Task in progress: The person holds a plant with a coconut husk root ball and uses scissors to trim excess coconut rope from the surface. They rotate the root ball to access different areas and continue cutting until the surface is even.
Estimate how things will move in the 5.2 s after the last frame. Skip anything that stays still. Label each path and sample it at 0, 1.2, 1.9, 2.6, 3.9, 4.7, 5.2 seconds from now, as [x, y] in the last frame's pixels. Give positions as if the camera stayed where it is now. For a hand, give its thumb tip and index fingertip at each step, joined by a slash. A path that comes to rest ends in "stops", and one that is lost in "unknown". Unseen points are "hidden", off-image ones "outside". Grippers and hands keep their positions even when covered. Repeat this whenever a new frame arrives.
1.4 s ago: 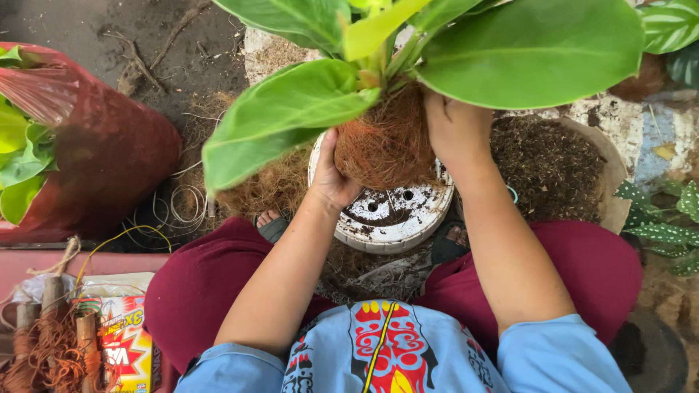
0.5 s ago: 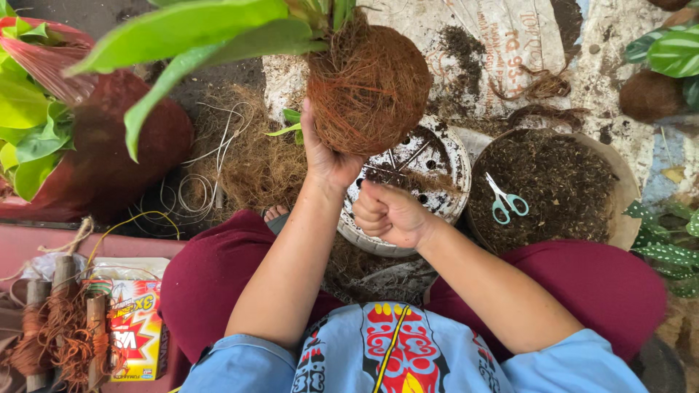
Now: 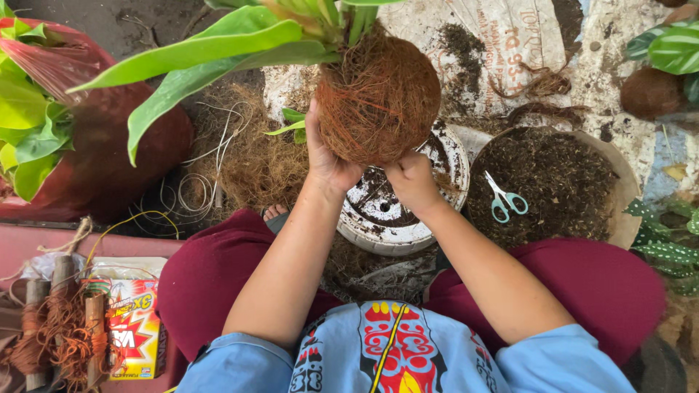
leafy plant with coconut husk root ball: [377, 92] [396, 130] [377, 106] [372, 89] [401, 120] [365, 91] [367, 91]
left hand: [307, 103]/[356, 88] [347, 114]/[366, 103] [339, 114]/[356, 100] [304, 107]/[352, 88] [336, 129]/[370, 106] [312, 110]/[342, 95] [303, 109]/[342, 94]
right hand: [388, 162]/[384, 169] [439, 87]/[440, 105] [403, 123]/[411, 145] [382, 163]/[402, 179] [464, 74]/[458, 69] [358, 183]/[369, 207] [384, 168]/[403, 187]

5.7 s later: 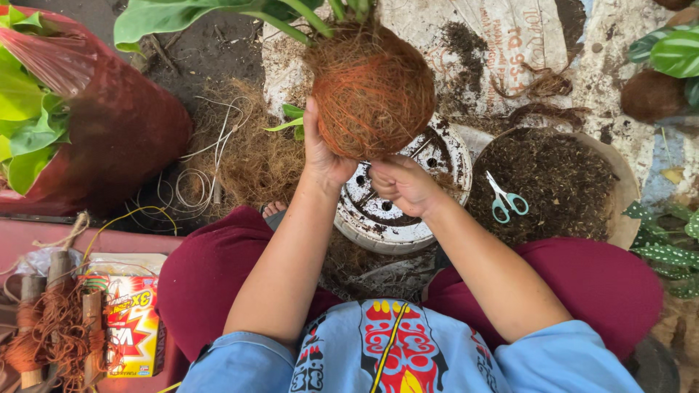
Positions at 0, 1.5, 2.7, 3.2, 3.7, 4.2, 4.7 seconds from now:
leafy plant with coconut husk root ball: [371, 85] [407, 110] [371, 84] [380, 96] [392, 120] [370, 92] [365, 84]
left hand: [304, 101]/[350, 87] [357, 116]/[376, 102] [302, 101]/[347, 82] [310, 102]/[358, 90] [337, 107]/[373, 101] [312, 99]/[350, 88] [297, 98]/[343, 80]
right hand: [377, 163]/[396, 179] [457, 73]/[446, 68] [383, 155]/[402, 172] [414, 124]/[404, 137] [458, 77]/[453, 96] [397, 151]/[401, 178] [381, 161]/[400, 182]

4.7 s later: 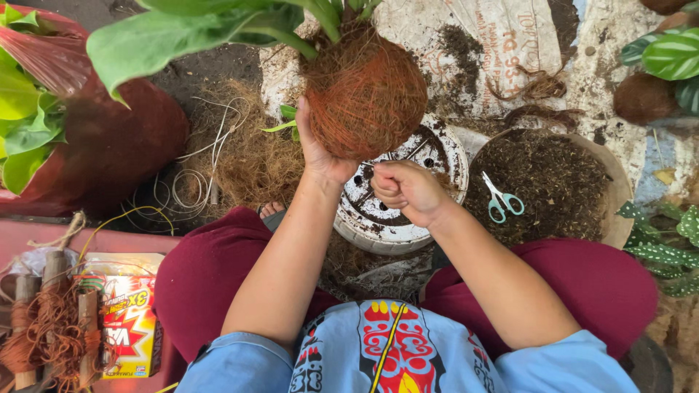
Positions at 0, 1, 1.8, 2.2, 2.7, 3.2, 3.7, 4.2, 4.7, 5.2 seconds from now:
leafy plant with coconut husk root ball: [365, 87] [379, 96] [365, 89] [373, 95] [361, 99] [365, 105] [370, 113] [390, 133] [395, 138] [386, 126]
left hand: [296, 102]/[342, 83] [309, 105]/[354, 86] [298, 105]/[343, 80] [306, 105]/[352, 86] [296, 104]/[349, 86] [300, 102]/[353, 91] [305, 101]/[359, 94] [331, 109]/[372, 108] [344, 115]/[378, 118] [333, 114]/[368, 110]
right hand: [381, 165]/[400, 186] [359, 216]/[388, 235] [383, 208]/[366, 201] [466, 146]/[430, 167] [472, 137]/[495, 105] [440, 149]/[455, 99] [433, 138]/[433, 140] [438, 128]/[431, 104] [443, 102]/[448, 80] [441, 120]/[450, 120]

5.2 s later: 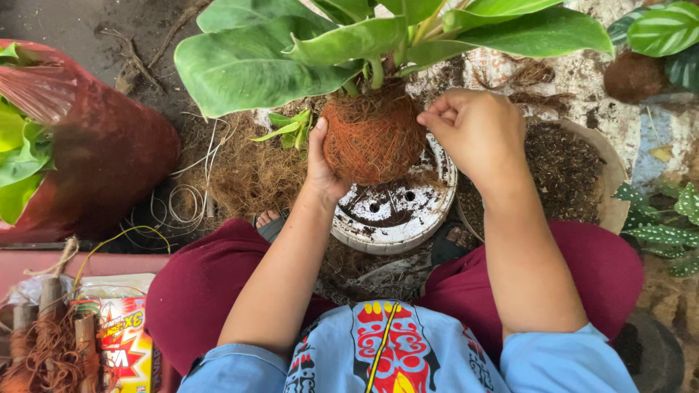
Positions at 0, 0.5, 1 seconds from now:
leafy plant with coconut husk root ball: [374, 129] [378, 132] [362, 119]
right hand: [425, 120]/[435, 120] [458, 81]/[449, 73] [394, 137]/[398, 140]

